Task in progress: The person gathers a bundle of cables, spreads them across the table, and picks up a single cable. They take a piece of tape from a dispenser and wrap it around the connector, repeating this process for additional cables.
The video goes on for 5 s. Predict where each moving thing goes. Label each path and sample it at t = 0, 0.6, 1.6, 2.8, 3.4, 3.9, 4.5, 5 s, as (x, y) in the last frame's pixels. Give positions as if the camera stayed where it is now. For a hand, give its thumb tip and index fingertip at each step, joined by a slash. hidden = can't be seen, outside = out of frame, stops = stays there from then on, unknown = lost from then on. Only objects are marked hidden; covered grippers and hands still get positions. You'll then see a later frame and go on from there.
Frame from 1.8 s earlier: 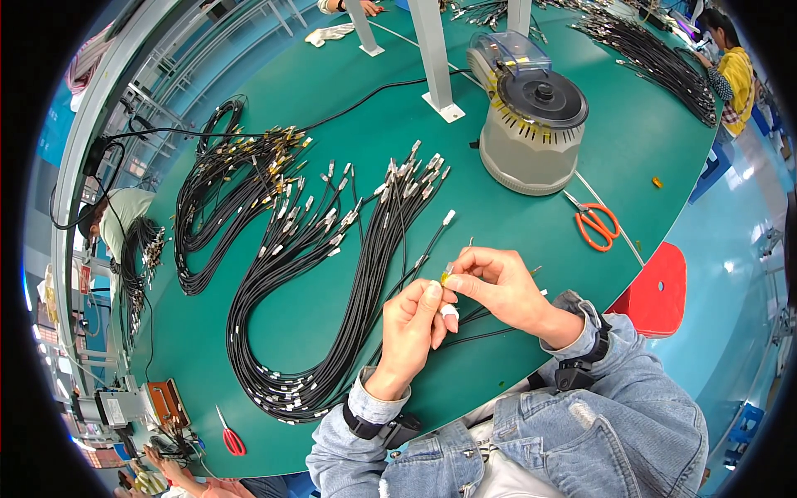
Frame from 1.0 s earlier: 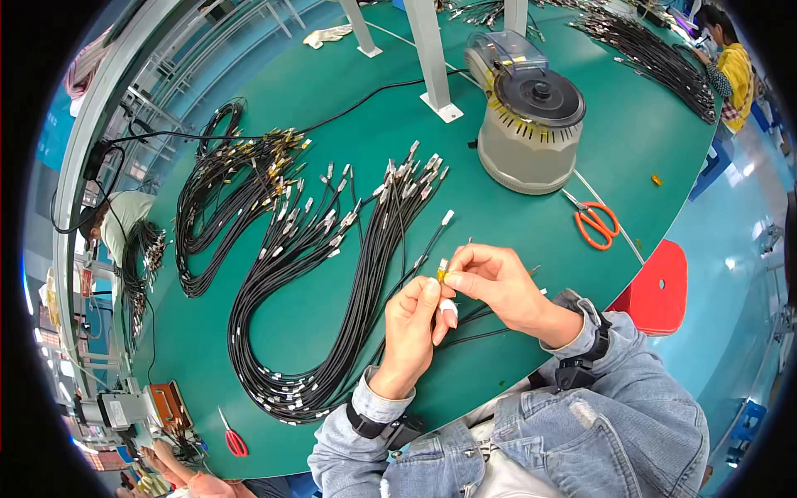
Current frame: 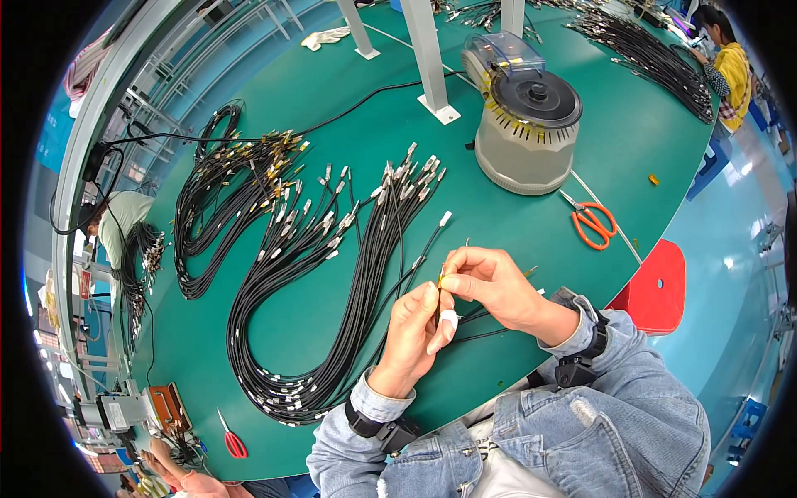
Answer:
black cable with silver connector: (401, 281) (401, 281) (411, 274) (461, 257) (462, 259) (462, 259) (461, 258) (453, 269)
piece of yellow tape: (440, 283) (444, 283) (467, 251) hidden hidden hidden hidden hidden
piece of yellow tape: hidden hidden (540, 130) (470, 247) stops
left hand: (426, 284)/(448, 306) (429, 287)/(448, 317) (409, 286)/(403, 281) (461, 255)/(466, 243) (461, 258)/(467, 245) (462, 260)/(468, 247) (455, 244)/(459, 259) (454, 246)/(459, 260)
right hand: (450, 282)/(447, 286) (448, 280)/(446, 283) (544, 127)/(537, 136) (476, 257)/(483, 262) (477, 255)/(486, 261) (477, 256)/(486, 262) (475, 261)/(481, 263) (475, 263)/(479, 265)

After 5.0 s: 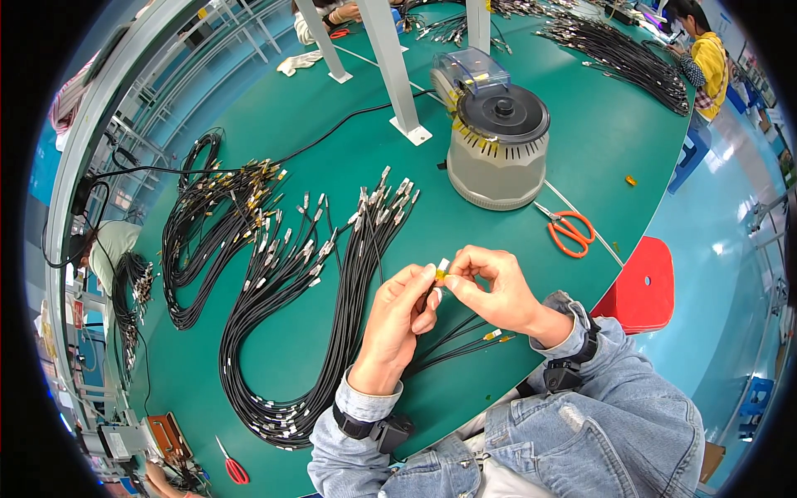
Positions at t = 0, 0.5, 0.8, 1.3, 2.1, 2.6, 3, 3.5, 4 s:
black cable with silver connector: (428, 291) (434, 280) (434, 279) (420, 287) (434, 279) (435, 281) (439, 280) (439, 301) (449, 306)
piece of yellow tape: (440, 274) (440, 270) (441, 268) (436, 269) (439, 271) (437, 273) (442, 271) (442, 282) (469, 275)
left hand: (428, 269)/(434, 282) (435, 278)/(426, 260) (432, 276)/(435, 258) (428, 278)/(423, 273) (433, 282)/(431, 283) (429, 283)/(436, 287) (434, 284)/(442, 289) (433, 287)/(448, 303) (446, 314)/(445, 299)
right hand: (449, 284)/(454, 286) (449, 281)/(455, 282) (446, 279)/(451, 282) (448, 281)/(448, 280) (448, 278)/(445, 279) (446, 279)/(442, 274) (445, 281)/(437, 266) (451, 283)/(447, 286) (505, 182)/(489, 183)

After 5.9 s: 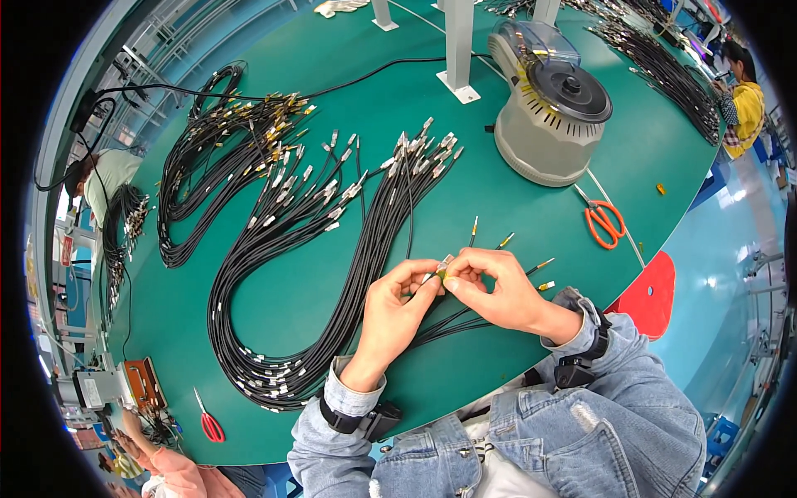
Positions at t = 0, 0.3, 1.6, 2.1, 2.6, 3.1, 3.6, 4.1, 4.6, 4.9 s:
left hand: (436, 280)/(439, 267) (437, 282)/(439, 267) (434, 272)/(437, 281) (437, 279)/(436, 280) (435, 280)/(438, 283) stops
right hand: (449, 286)/(452, 287) (452, 281)/(455, 283) (450, 284)/(454, 283) (451, 282)/(451, 280) (452, 280)/(450, 278) (451, 282)/(450, 281) (453, 282)/(449, 283) (452, 286)/(450, 282) (451, 282)/(446, 268) (446, 277)/(438, 267)

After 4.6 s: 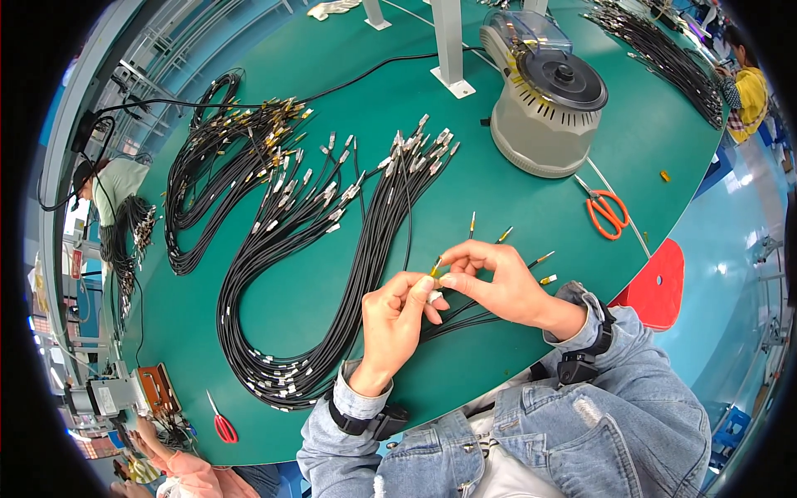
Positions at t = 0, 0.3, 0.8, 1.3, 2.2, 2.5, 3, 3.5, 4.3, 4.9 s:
black cable with silver connector: (430, 279) (428, 280) (429, 285) (446, 280) (440, 295) (440, 295) (440, 295) (440, 295) hidden hidden
black cable with silver connector: hidden hidden hidden hidden (402, 202) (405, 204) (401, 178) (447, 188) (440, 253) (442, 255)
piece of yellow tape: (433, 270) (432, 269) (433, 270) (439, 268) (454, 274) (454, 274) (454, 274) (454, 274) hidden hidden
piece of yellow tape: hidden hidden hidden hidden (538, 102) (530, 117) (505, 135) (494, 187) (448, 245) (450, 246)
left hand: (430, 280)/(438, 286) (425, 276)/(438, 286) (421, 275)/(437, 296) (436, 280)/(438, 285) (407, 222)/(399, 208) (413, 205)/(404, 192) (410, 149)/(415, 138) (449, 187)/(458, 179) unknown
right hand: (449, 279)/(444, 265) (443, 274)/(435, 265) (444, 273)/(437, 277) (455, 253)/(443, 254) (548, 99)/(537, 106) (546, 113)/(530, 123) (520, 140)/(508, 151) (501, 197)/(501, 206) (457, 256)/(463, 260) (459, 254)/(466, 260)

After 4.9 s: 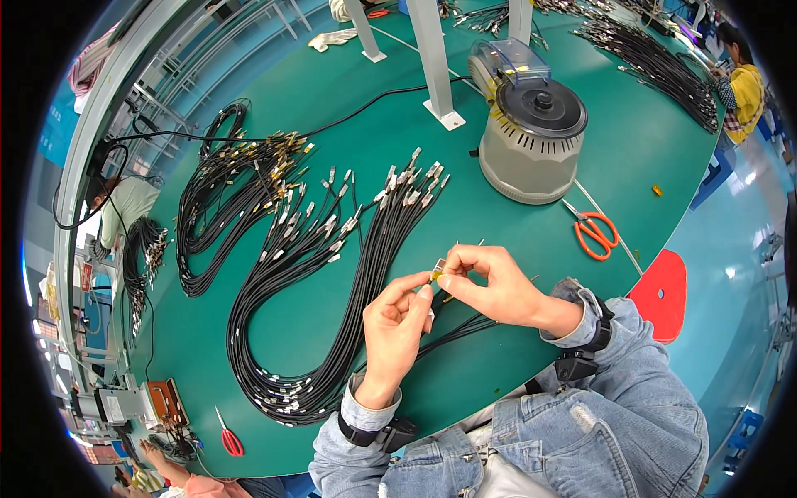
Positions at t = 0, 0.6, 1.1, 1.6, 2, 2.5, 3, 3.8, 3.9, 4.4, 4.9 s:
left hand: (429, 290)/(432, 276) (430, 292)/(431, 275) (434, 294)/(433, 275) (420, 283)/(425, 288) (418, 285)/(426, 293) (426, 291)/(422, 293) (422, 290)/(427, 297) (429, 291)/(427, 271) (429, 291)/(430, 274) (432, 293)/(435, 275) (427, 289)/(423, 274)

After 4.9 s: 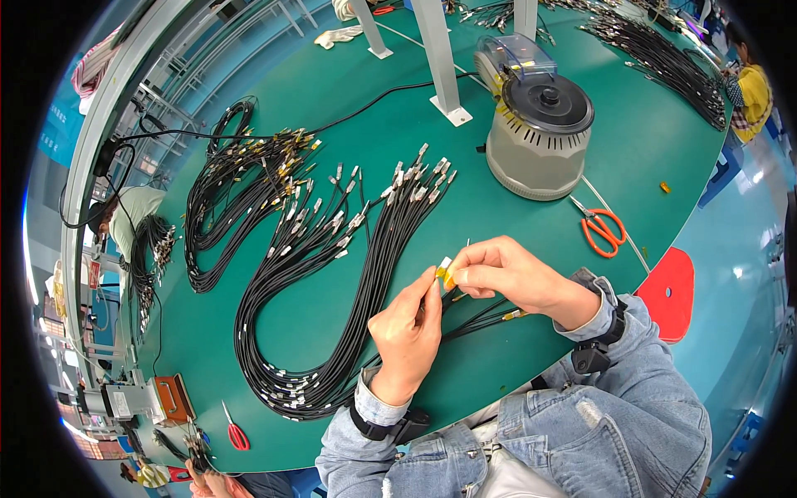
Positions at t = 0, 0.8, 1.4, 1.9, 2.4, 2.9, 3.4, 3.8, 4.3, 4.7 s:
black cable with silver connector: (431, 289) (431, 282) (432, 284) (434, 285) (427, 281) (434, 289) (435, 290) (438, 291) (441, 292) (451, 281)
piece of yellow tape: (445, 276) (449, 232) (449, 250) (448, 246) (465, 231) (444, 285) (446, 283) (449, 283) stops
left hand: (433, 285)/(429, 270) (433, 286)/(433, 274) (433, 287)/(439, 283) (435, 289)/(442, 287) (431, 285)/(434, 275) (439, 289)/(433, 274) (441, 291)/(431, 275) (443, 290)/(434, 276) (441, 293)/(435, 279) (445, 293)/(445, 276)
right hand: (457, 275)/(455, 288) (453, 276)/(452, 233) (454, 279)/(451, 252) (454, 278)/(449, 251) (465, 262)/(460, 245) (450, 286)/(452, 294) (452, 284)/(456, 294) (453, 283)/(458, 292) (455, 284)/(463, 295) (455, 281)/(471, 293)

